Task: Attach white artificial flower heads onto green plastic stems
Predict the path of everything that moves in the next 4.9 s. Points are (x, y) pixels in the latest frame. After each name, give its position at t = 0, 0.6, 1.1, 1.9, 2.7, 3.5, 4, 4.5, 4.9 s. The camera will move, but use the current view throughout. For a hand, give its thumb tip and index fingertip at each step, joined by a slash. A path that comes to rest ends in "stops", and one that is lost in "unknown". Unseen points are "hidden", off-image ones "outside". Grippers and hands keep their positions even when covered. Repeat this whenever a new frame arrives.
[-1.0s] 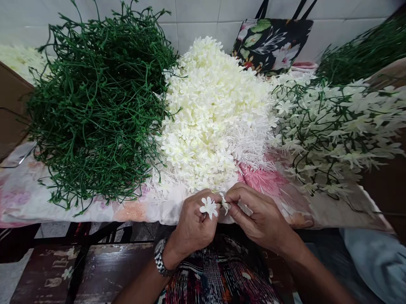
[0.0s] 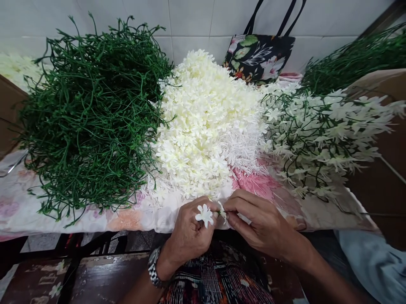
green stem with white flower: (206, 215) (210, 216) (208, 211) (199, 216) (209, 213) (204, 217) (203, 212) (204, 210) (200, 207)
white flower head: (223, 212) (221, 212) (220, 210) (223, 225) (222, 212) (226, 216) (222, 209) (219, 207) (218, 204)
left hand: (214, 212)/(217, 224) (208, 217)/(209, 227) (211, 211)/(209, 222) (226, 219)/(217, 229) (214, 216)/(214, 227) (223, 218)/(218, 227) (215, 217)/(216, 224) (214, 211)/(211, 223) (213, 210)/(212, 222)
right hand: (229, 210)/(225, 217) (227, 210)/(226, 221) (229, 210)/(225, 217) (234, 221)/(226, 224) (230, 212)/(225, 222) (231, 220)/(223, 215) (229, 210)/(225, 215) (228, 206)/(224, 216) (225, 208)/(219, 211)

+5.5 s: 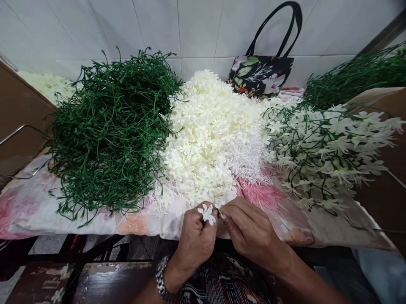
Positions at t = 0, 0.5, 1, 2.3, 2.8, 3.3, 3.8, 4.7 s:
green stem with white flower: (208, 214) (206, 216) (208, 215) (212, 230) (221, 228) (375, 149) hidden hidden
white flower head: (221, 213) (225, 212) (223, 215) (228, 225) (228, 224) hidden hidden hidden
left hand: (215, 211)/(209, 226) (217, 214)/(213, 228) (218, 216)/(210, 230) (221, 225)/(215, 244) (216, 227)/(218, 242) (218, 215)/(211, 189) unknown
right hand: (229, 213)/(220, 222) (228, 211)/(223, 217) (230, 216)/(221, 222) (235, 225)/(231, 231) (234, 220)/(229, 230) (354, 150)/(345, 158) (382, 157)/(363, 155) (237, 199)/(230, 205)

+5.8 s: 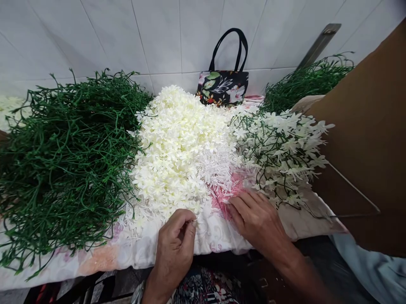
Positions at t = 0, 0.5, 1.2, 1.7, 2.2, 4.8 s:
white flower head: hidden (195, 220) (196, 219) (201, 226) (205, 236) (216, 222)
left hand: (193, 221)/(198, 226) (191, 222)/(195, 226) (194, 221)/(194, 222) (195, 226)/(202, 228) (194, 249)/(208, 243) (123, 231)/(133, 222)
right hand: (231, 201)/(232, 210) (232, 209)/(225, 211) (227, 214)/(225, 223) (211, 223)/(207, 233) (214, 233)/(210, 243) (221, 223)/(220, 222)

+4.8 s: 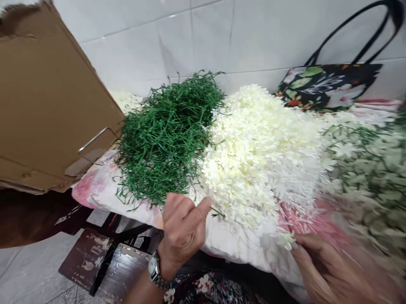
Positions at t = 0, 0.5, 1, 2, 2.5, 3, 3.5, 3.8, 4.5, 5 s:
white flower head: (287, 241) (293, 246) (290, 259) (281, 259) (277, 254) (276, 249) (276, 250) (277, 254) (275, 252) (272, 250)
green plastic stem: (216, 212) (248, 237) (268, 259) (271, 263) (270, 258) (271, 253) (271, 256) (267, 251) stops
left hand: (199, 205)/(212, 202) (247, 238)/(250, 232) (264, 240)/(281, 254) (261, 251)/(275, 266) (261, 248)/(265, 268) (263, 245)/(266, 267) (263, 245)/(266, 266) (264, 246)/(270, 265) (261, 244)/(266, 266) (258, 244)/(264, 268)
right hand: (296, 245)/(293, 243) (306, 249)/(300, 254) (300, 258)/(298, 265) (292, 262)/(285, 266) (286, 254)/(282, 262) (283, 249)/(281, 259) (283, 250)/(279, 257) (285, 254)/(280, 260) (283, 252)/(278, 259) (280, 252)/(273, 257)

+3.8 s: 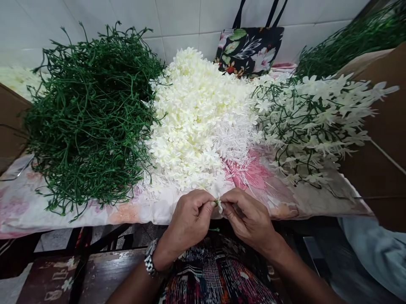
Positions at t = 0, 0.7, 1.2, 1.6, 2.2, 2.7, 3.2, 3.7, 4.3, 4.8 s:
white flower head: (219, 204) (219, 203) (218, 203) (218, 205) (219, 204) (211, 210) (203, 217) (193, 197) (198, 191) (202, 185)
green plastic stem: (214, 205) (215, 205) (215, 205) (215, 211) (215, 209) (211, 210) (209, 210) (190, 203) (203, 188) (197, 192)
white flower head: hidden hidden hidden hidden hidden hidden hidden hidden (210, 183) (219, 190)
left hand: (212, 202)/(217, 215) (209, 201)/(214, 216) (207, 203)/(212, 219) (208, 202)/(213, 217) (210, 200)/(217, 213) (202, 195)/(208, 199) (214, 215)/(216, 215) (198, 196)/(204, 197) (194, 192)/(210, 184) (212, 181)/(212, 188)
right hand: (225, 202)/(222, 207) (225, 200)/(221, 207) (223, 201)/(218, 207) (223, 202)/(219, 209) (225, 202)/(220, 209) (232, 207)/(227, 201) (223, 213)/(217, 222) (233, 176)/(229, 182) (234, 178)/(227, 181) (227, 188)/(221, 194)

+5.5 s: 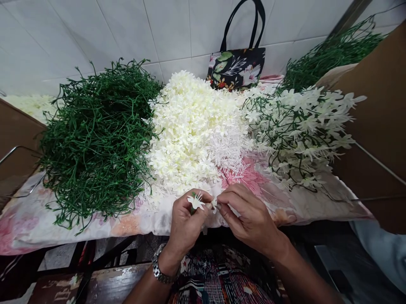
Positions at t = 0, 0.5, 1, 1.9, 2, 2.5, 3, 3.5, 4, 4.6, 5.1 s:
white flower head: (196, 202) (191, 204) (189, 204) (193, 215) (193, 214) (201, 228) (205, 221) (208, 216) (198, 217) (206, 220) (210, 224)
green plastic stem: (192, 209) (191, 210) (189, 211) (200, 210) (200, 211) (210, 218) (207, 218) (205, 218) (203, 216) (210, 216) (206, 223)
white flower head: (214, 204) (212, 205) (213, 207) (222, 205) (223, 206) (217, 213) (212, 212) (213, 212) (214, 211) (216, 213) (215, 214)
left hand: (210, 202)/(211, 202) (211, 203)/(209, 206) (211, 203)/(207, 207) (209, 211)/(219, 206) (209, 210)/(219, 212) (210, 219)/(225, 227) (206, 220)/(203, 231) (202, 223)/(201, 227) (208, 216)/(202, 230) (210, 220)/(213, 230) (202, 229)/(205, 232)
right hand: (222, 202)/(216, 209) (221, 207)/(216, 206) (222, 210)/(219, 204) (226, 207)/(225, 210) (227, 206)/(226, 210) (220, 214)/(217, 218) (218, 210)/(214, 219) (216, 207)/(211, 215) (224, 214)/(218, 206) (222, 209)/(219, 218) (221, 212)/(218, 221)

